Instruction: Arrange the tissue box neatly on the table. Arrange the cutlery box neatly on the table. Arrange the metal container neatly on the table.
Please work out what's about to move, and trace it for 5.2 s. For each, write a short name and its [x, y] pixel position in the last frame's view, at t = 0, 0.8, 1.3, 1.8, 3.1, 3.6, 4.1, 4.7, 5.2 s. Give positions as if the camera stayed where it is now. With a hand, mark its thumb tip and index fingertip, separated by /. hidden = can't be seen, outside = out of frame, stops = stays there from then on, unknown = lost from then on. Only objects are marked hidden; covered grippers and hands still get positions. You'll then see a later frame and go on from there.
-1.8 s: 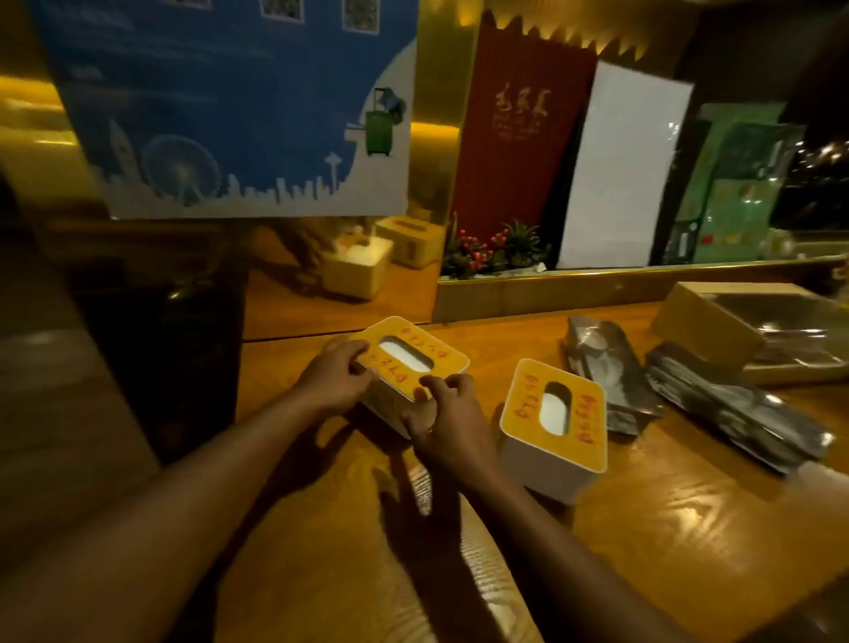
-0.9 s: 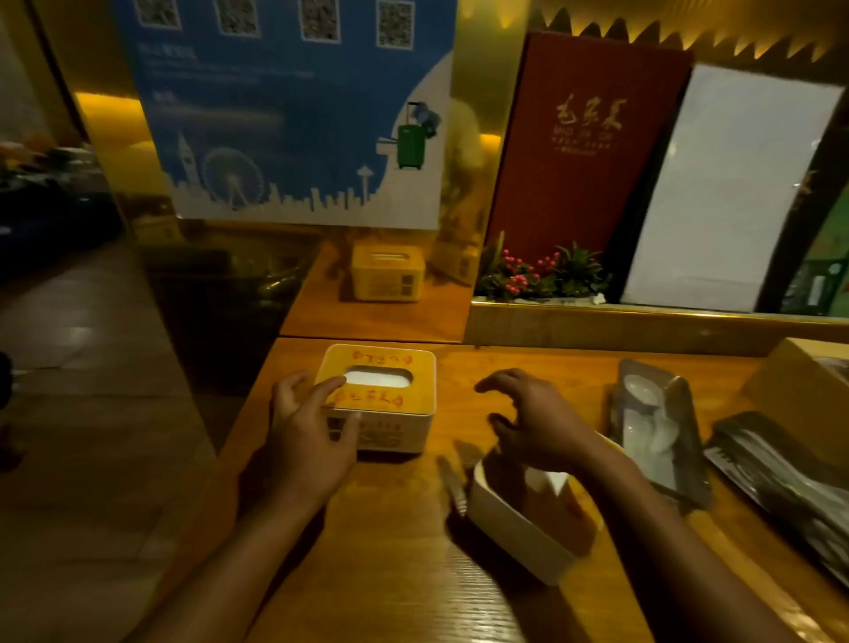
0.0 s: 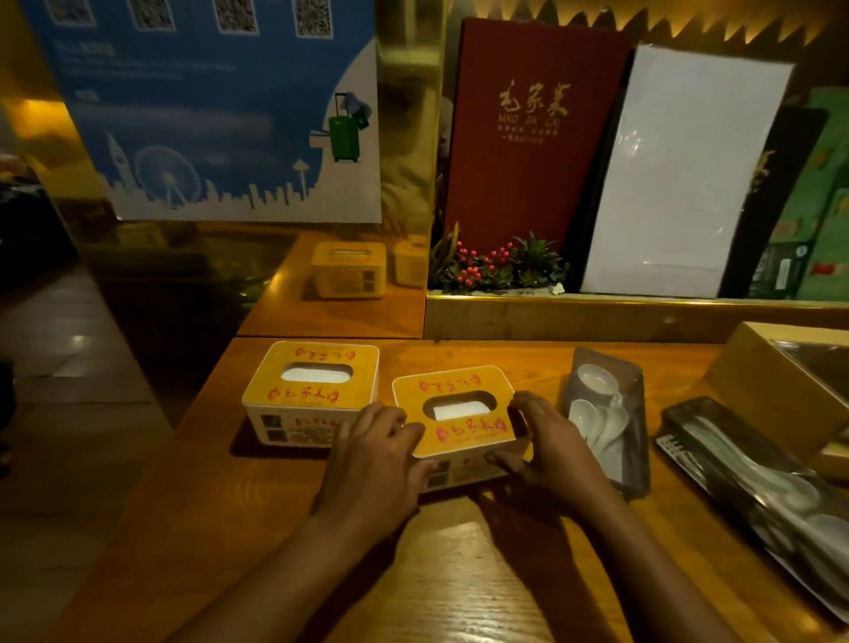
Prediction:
white tissue box with yellow lid: [458, 424] [454, 404] [432, 397] stops
gray cutlery box with spoons and small cup: [605, 418] [605, 418] [602, 424] [572, 416] [562, 416] stops
gray cutlery box with white ladles: [759, 491] [759, 491] [759, 491] [759, 491] [758, 491] [675, 426] [680, 425] stops
tan clear-lidded container of metal utensils: [789, 391] [789, 391] [789, 391] [789, 391] [789, 391] [789, 391] [789, 391] [789, 391] outside
left hand: [437, 463]/[426, 428] [431, 434]/[422, 397] [606, 464]/[589, 430] [599, 477]/[581, 443] outside/[844, 527] [739, 496]/[716, 437] [732, 489]/[716, 437] outside outside
right hand: [490, 456]/[506, 408] [499, 436]/[517, 379] [618, 489]/[628, 434] [625, 478]/[616, 409] outside [750, 496]/[733, 434] [778, 509]/[765, 434] outside outside

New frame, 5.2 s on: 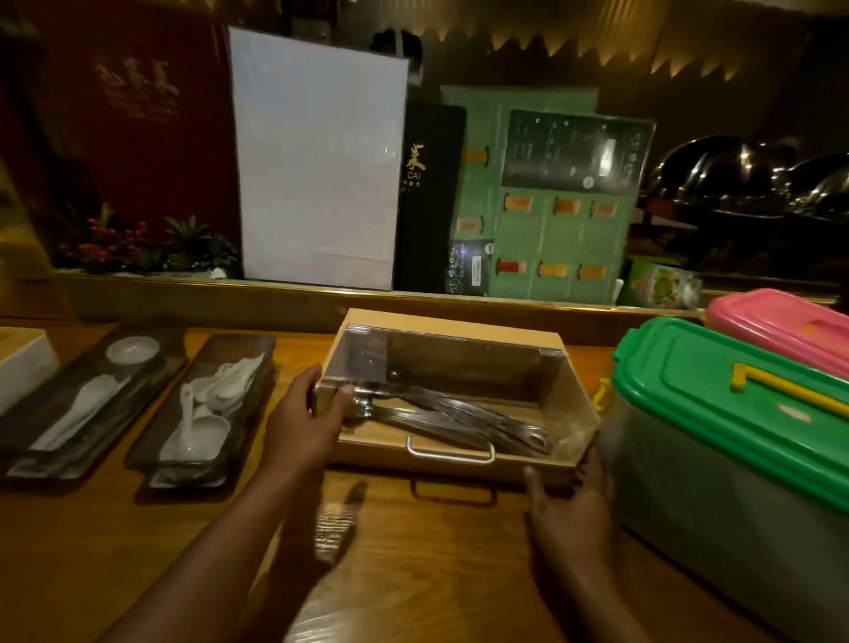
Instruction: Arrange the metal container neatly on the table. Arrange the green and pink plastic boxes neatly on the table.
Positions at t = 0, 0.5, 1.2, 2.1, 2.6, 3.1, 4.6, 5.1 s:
tan clear-lidded container of metal utensils: [454, 395] [421, 384] [397, 372] stops
plastic box with green lid: [736, 457] [736, 457] [736, 457] [780, 468] [749, 444] [713, 400] [803, 388] [803, 388]
plastic box with pink lid: [789, 329] [789, 329] [789, 329] [789, 329] [789, 329] [789, 329] outside outside
left hand: [347, 385]/[322, 359] [330, 391]/[300, 364] [505, 445]/[479, 393] outside/[822, 417] [763, 441]/[695, 368] [780, 430]/[680, 367] outside outside
right hand: [526, 470]/[584, 444] [512, 453]/[562, 405] [644, 558]/[636, 525] outside outside outside/[807, 414] outside outside

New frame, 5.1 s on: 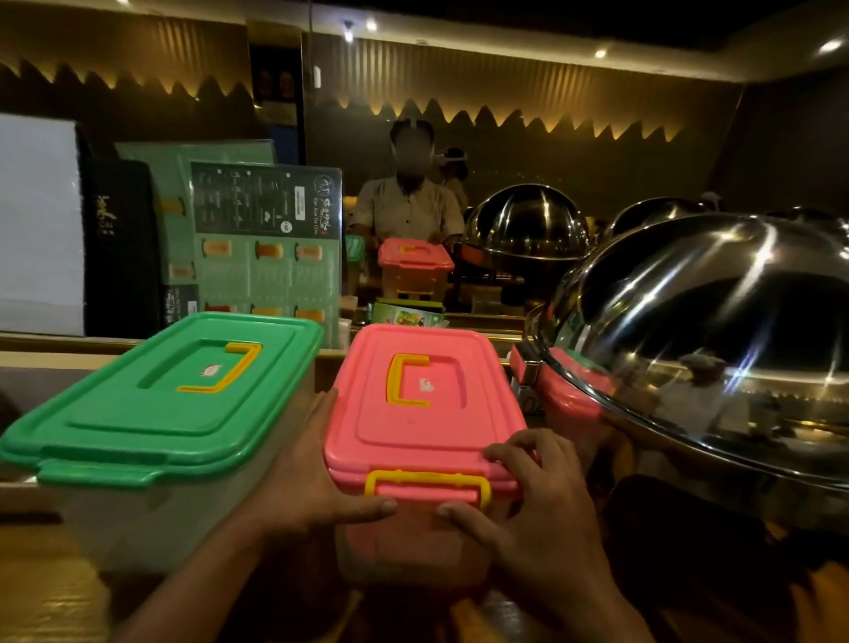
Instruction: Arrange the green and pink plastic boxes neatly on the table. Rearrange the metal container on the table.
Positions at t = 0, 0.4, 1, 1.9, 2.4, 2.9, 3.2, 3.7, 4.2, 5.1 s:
tan clear-lidded container of metal utensils: [40, 398] [40, 398] [40, 398] [40, 398] [40, 398] [40, 398] [40, 398] [40, 398] [29, 432] [99, 425]
plastic box with green lid: [172, 431] [172, 431] [172, 431] [169, 427] [192, 419] [246, 406] [251, 404] [251, 402] [267, 399] [267, 399]
plastic box with pink lid: [422, 437] [429, 425] [430, 411] [466, 401] stops
left hand: [394, 513]/[368, 385] [408, 483]/[384, 369] [408, 459]/[381, 358] [111, 456]/[100, 372] [118, 485]/[119, 382] [196, 455]/[175, 370] [194, 450]/[174, 365] [175, 456]/[159, 358] outside outside
right hand: [447, 510]/[483, 453] [455, 483]/[493, 426] [451, 454]/[493, 409] [163, 483]/[213, 417] [192, 464]/[254, 434] [266, 435]/[315, 408] [262, 434]/[313, 405] [259, 436]/[299, 400] [3, 480]/[36, 430] [132, 494]/[143, 436]

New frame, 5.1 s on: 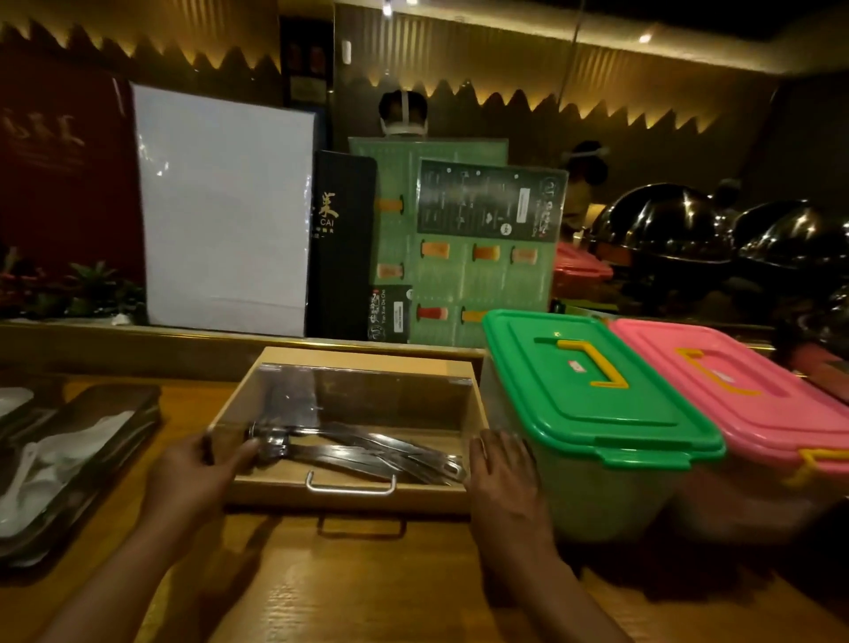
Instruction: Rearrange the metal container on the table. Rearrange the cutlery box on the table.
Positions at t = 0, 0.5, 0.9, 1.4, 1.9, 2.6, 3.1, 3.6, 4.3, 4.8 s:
gray cutlery box with spoons and small cup: [19, 408] [19, 408] [19, 408] [19, 408] [19, 408] [19, 408] [19, 408] [19, 408] [19, 408] outside
gray cutlery box with white ladles: [64, 467] [64, 467] [64, 467] [64, 467] [50, 453] [113, 460] [196, 447] [218, 442] [215, 441] [209, 442]
tan clear-lidded container of metal utensils: [356, 431] [368, 427] [374, 427] [381, 429] [408, 428] stops
left hand: [257, 443]/[241, 436] [274, 438]/[255, 430] [282, 438]/[262, 429] [280, 439]/[258, 429] [74, 472]/[51, 430] [40, 507]/[56, 458] [142, 488]/[147, 444] [165, 478]/[179, 435] [117, 462]/[127, 428] outside
right hand: [498, 509]/[483, 450] [516, 511]/[499, 455] [516, 507]/[503, 459] [516, 510]/[505, 457] [223, 530]/[243, 472] [54, 534]/[92, 477] [151, 514]/[190, 458] [182, 504]/[218, 450] [149, 514]/[184, 465] outside

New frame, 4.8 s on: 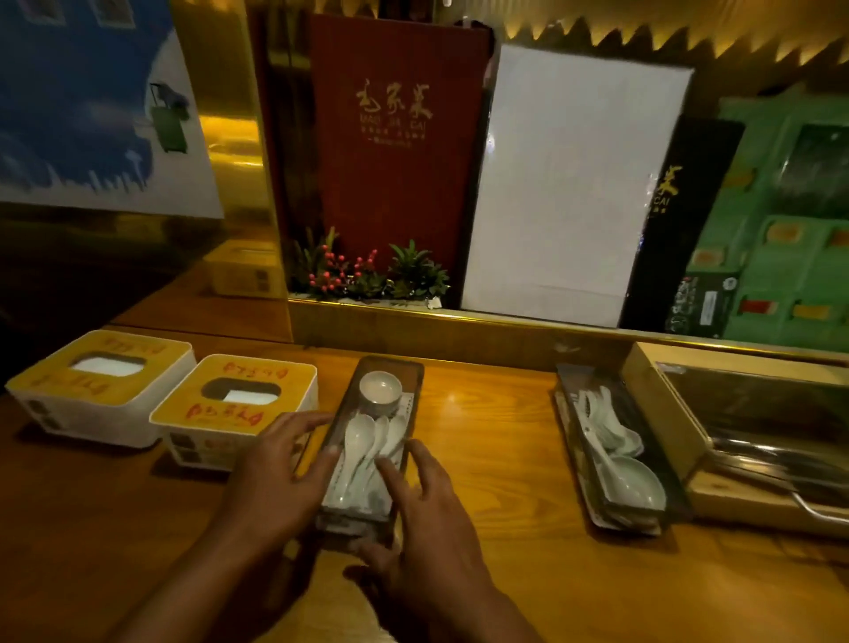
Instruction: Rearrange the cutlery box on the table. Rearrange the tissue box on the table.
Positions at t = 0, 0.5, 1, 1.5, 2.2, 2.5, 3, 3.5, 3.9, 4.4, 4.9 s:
white tissue box with yellow lid: [236, 408] [236, 408] [236, 408] [236, 408] [236, 408] [236, 408] [253, 409] [386, 394] [437, 377] [446, 371] [454, 371]
gray cutlery box with spoons and small cup: [370, 444] [404, 443] [497, 435] [523, 437] [525, 435] [535, 433] stops
left hand: [336, 443]/[337, 409] [385, 467]/[374, 422] [498, 483]/[476, 413] [523, 478]/[505, 410] [512, 457]/[482, 403] [393, 437]/[392, 394] [191, 428]/[186, 384] [336, 413]/[339, 369] [398, 389]/[399, 351] [410, 384]/[410, 345] [305, 376]/[309, 346]
right hand: [352, 540]/[386, 443] [401, 530]/[420, 461] [515, 524]/[534, 465] [539, 517]/[559, 456] [526, 502]/[552, 441] [419, 476]/[434, 443] [242, 446]/[279, 404] [392, 415]/[425, 381] [454, 394]/[480, 363] [463, 389]/[491, 358] [368, 379]/[378, 373]

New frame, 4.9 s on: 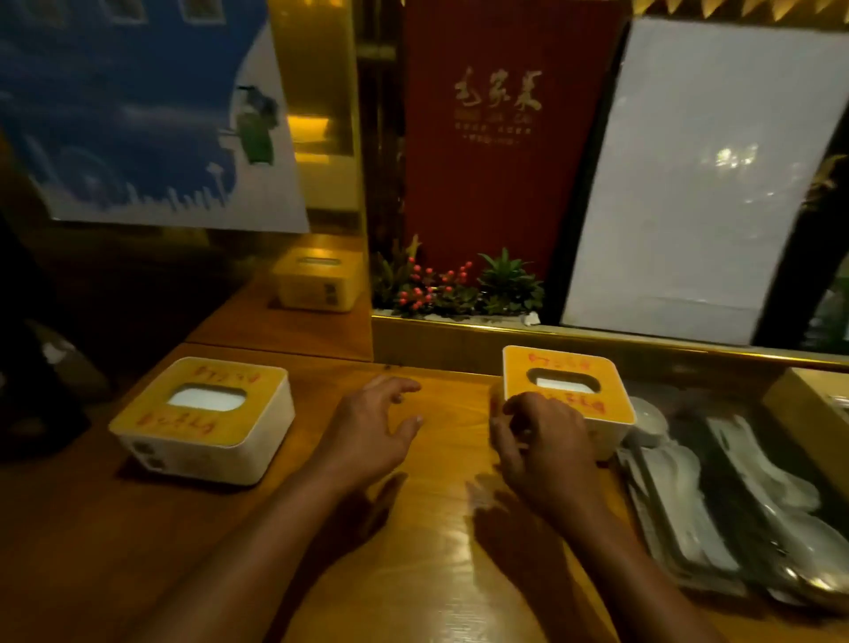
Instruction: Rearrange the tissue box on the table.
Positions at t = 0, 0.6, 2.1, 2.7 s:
white tissue box with yellow lid: [206, 418] [224, 417] [447, 388] [447, 387]
left hand: [421, 416]/[421, 380] [164, 429]/[155, 389] [386, 468]/[365, 407] [393, 468]/[377, 399]
right hand: [493, 420]/[502, 412] [217, 464]/[240, 405] [471, 420]/[490, 372] [468, 421]/[491, 373]

